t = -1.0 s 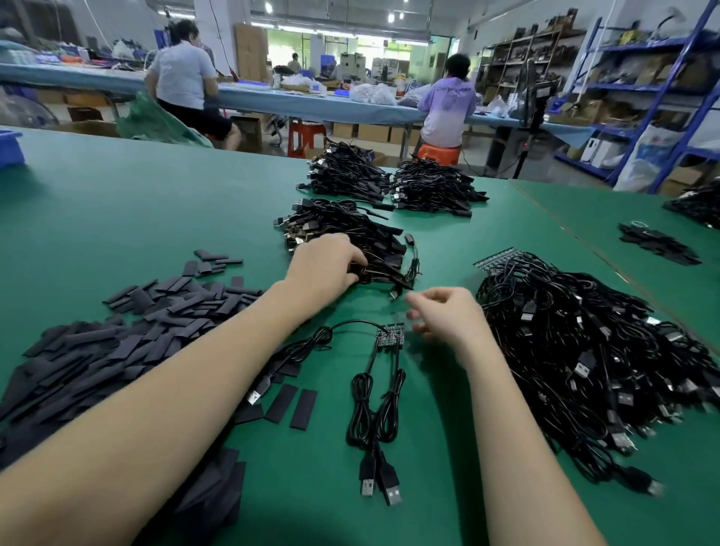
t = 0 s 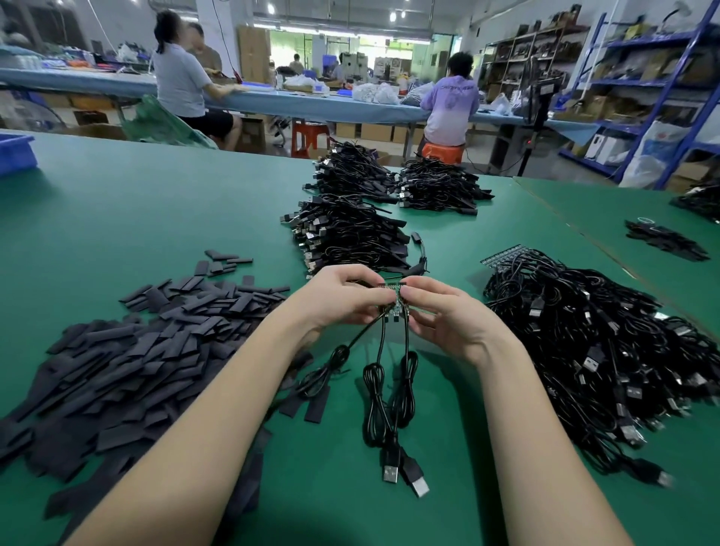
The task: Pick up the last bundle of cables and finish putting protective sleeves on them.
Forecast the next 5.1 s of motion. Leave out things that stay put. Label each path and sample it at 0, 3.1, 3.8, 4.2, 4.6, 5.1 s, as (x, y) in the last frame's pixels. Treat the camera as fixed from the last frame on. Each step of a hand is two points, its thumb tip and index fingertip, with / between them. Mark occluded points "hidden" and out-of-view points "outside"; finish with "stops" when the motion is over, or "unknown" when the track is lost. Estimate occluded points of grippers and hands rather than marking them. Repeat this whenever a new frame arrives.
coiled black USB cable: (405, 391) (385, 351) (373, 354) (374, 357) (373, 356) (377, 350)
coiled black USB cable: (323, 373) hidden (301, 382) stops
flat black protective sleeve: hidden (403, 266) (423, 262) (407, 274) (397, 281) (391, 282)
left hand: (394, 296)/(386, 292) (378, 281)/(380, 281) (385, 281)/(387, 284) (385, 282)/(382, 284) (385, 300)/(381, 293) (389, 291)/(378, 286)
right hand: (399, 295)/(398, 285) (402, 261)/(404, 258) (411, 264)/(415, 263) (397, 275)/(400, 274) (391, 277)/(394, 281) (387, 274)/(396, 262)

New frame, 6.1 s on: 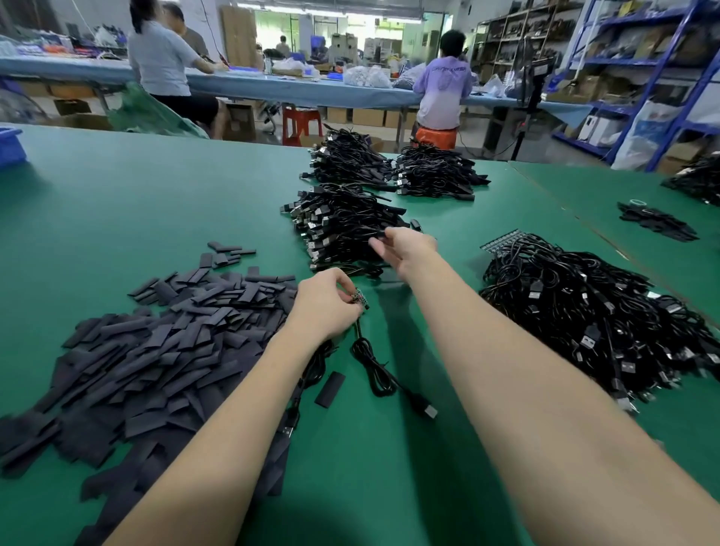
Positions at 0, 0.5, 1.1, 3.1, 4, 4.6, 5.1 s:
coiled black USB cable: (315, 366) (315, 368) (332, 374) (337, 378) (336, 374) (331, 366) (331, 360)
coiled black USB cable: (374, 367) (376, 374) (384, 384) stops
left hand: (360, 302)/(354, 291) (369, 308)/(360, 290) (385, 286)/(385, 282) (379, 297)/(380, 286) (385, 291)/(395, 288) (379, 285)/(387, 280) (385, 279)/(384, 282)
right hand: (376, 237)/(381, 240) (372, 248)/(376, 255) (383, 279)/(384, 279) (318, 263)/(328, 262) (411, 264)/(410, 260) (405, 268)/(404, 261) (405, 267)/(403, 263)

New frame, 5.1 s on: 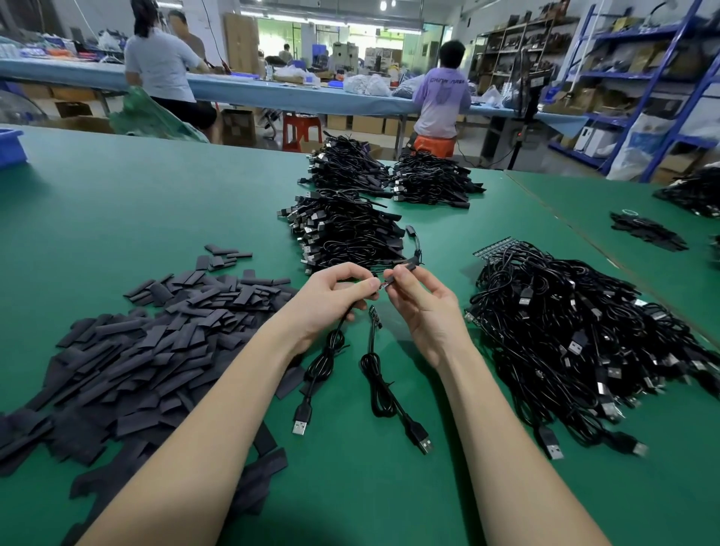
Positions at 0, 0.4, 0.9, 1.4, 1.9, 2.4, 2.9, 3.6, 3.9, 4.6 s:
coiled black USB cable: (323, 361) (324, 361) (324, 361) (329, 360) (327, 361) (326, 361) (330, 360) (340, 355) (371, 329) (368, 253)
flat black protective sleeve: (402, 271) (403, 276) (400, 277) (405, 277) (400, 279) (405, 278) (394, 274) (396, 269) (429, 269) hidden
left hand: (378, 283)/(377, 286) (382, 296)/(380, 289) (383, 296)/(381, 290) (388, 293)/(389, 288) (384, 293)/(387, 290) (384, 293)/(388, 287) (387, 293)/(382, 284) (388, 286)/(381, 280) (384, 314)/(377, 306) (363, 258)/(365, 243)
right hand: (397, 272)/(396, 268) (403, 271)/(398, 271) (395, 275)/(394, 274) (402, 272)/(398, 271) (396, 276)/(392, 275) (405, 276)/(401, 272) (389, 275)/(397, 259) (391, 270)/(401, 257) (429, 263)/(445, 257) (375, 301)/(387, 305)

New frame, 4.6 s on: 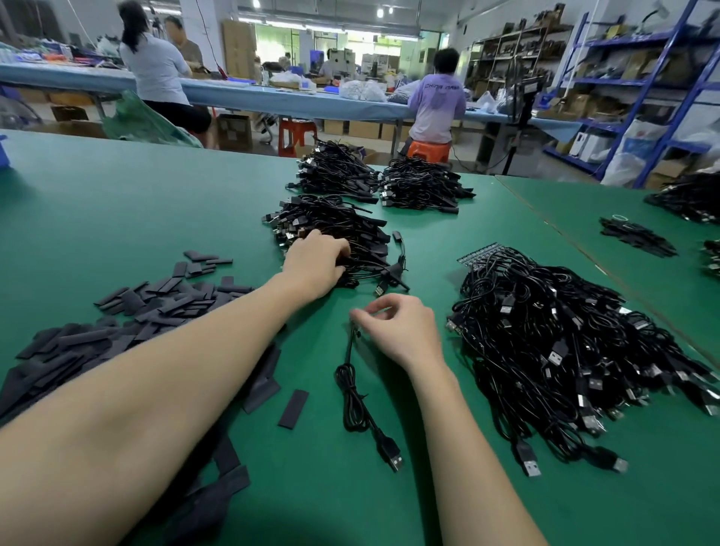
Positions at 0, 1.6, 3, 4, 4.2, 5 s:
coiled black USB cable: (352, 399) (350, 397) (328, 393) (331, 374) (332, 373) (359, 242)
left hand: (344, 265)/(346, 249) (349, 305)/(346, 301) (362, 306)/(349, 302) (362, 303)/(356, 295) (361, 299)/(355, 295) (350, 247)/(347, 241)
right hand: (353, 309)/(366, 313) (283, 277)/(285, 275) (367, 290)/(366, 287) (363, 279)/(373, 267) (358, 283)/(372, 268) (400, 280)/(400, 283)

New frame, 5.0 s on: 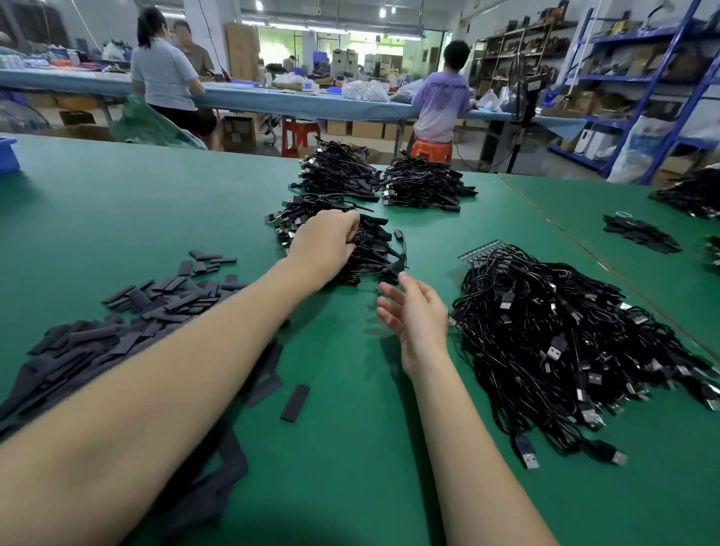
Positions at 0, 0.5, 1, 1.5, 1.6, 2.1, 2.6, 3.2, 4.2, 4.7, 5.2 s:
bundle of black USB cables: hidden hidden hidden (426, 364) (422, 368) (402, 363) (328, 371) (327, 377) (341, 389) stops
left hand: (351, 245)/(348, 239) (371, 293)/(367, 287) (371, 304)/(370, 310) (388, 292)/(387, 288) (380, 291)/(383, 287) (361, 263)/(366, 260) (352, 276)/(352, 274) (363, 283)/(362, 275) (366, 299)/(366, 290) unknown
right hand: (400, 277)/(401, 280) (417, 300)/(414, 295) (458, 313)/(433, 303) (393, 275)/(396, 274) (376, 291)/(391, 285) (364, 314)/(371, 291) (376, 272)/(371, 273) (366, 276)/(358, 278) (338, 251)/(338, 258) (262, 307)/(273, 285) (286, 264)/(288, 262)

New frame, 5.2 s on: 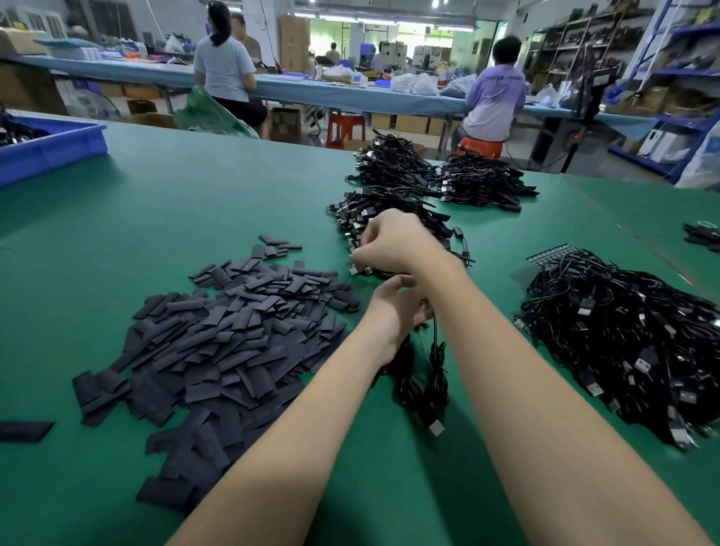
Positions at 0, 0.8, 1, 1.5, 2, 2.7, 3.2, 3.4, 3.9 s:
bundle of black USB cables: (408, 381) (397, 370) stops
coiled black USB cable: (436, 377) (431, 381) (429, 381) (434, 374) (433, 368) (434, 359) (432, 251) (430, 261) hidden
flat black protective sleeve: hidden (476, 258) (473, 260) (475, 267) (462, 270) (456, 268) (454, 237) hidden hidden
left hand: (429, 286)/(426, 285) (443, 285)/(449, 287) (441, 286)/(450, 287) (446, 294)/(443, 291) (443, 288)/(445, 284) (449, 282)/(442, 279) (433, 254)/(433, 249) (420, 261)/(418, 255) (416, 274)/(409, 277)
right hand: (360, 254)/(361, 253) (466, 259)/(460, 256) (463, 264)/(458, 259) (467, 266)/(462, 266) (453, 268)/(453, 269) (454, 264)/(462, 256) (492, 264)/(499, 268) (455, 281)/(452, 283) (412, 316)/(422, 308)

